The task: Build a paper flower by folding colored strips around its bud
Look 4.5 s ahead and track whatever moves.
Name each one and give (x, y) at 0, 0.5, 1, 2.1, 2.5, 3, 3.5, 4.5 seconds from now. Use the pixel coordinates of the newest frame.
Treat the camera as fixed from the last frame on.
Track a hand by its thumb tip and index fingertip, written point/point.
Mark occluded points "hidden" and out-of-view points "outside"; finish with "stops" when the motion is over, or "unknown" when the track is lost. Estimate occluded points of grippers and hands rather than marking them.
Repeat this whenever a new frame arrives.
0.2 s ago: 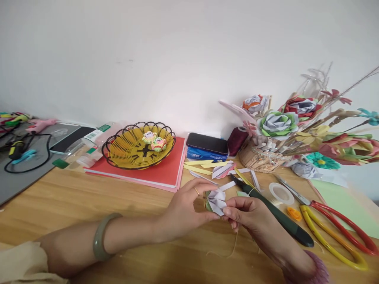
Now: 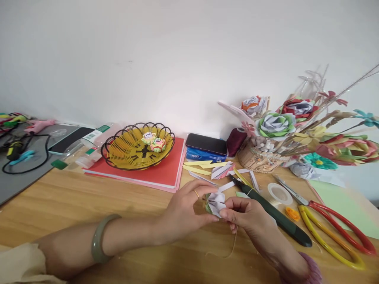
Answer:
left hand: (220, 219)/(220, 192) (219, 217)/(218, 190) (221, 218)/(220, 194) (209, 189)/(217, 183) (205, 182)/(220, 188) (221, 219)/(219, 193) (216, 215)/(220, 187) (213, 209)/(217, 183)
right hand: (216, 210)/(223, 219) (217, 209)/(221, 215) (215, 212)/(223, 218) (243, 191)/(239, 198) (226, 200)/(222, 199) (232, 199)/(232, 206) (220, 208)/(219, 213) (217, 207)/(213, 206)

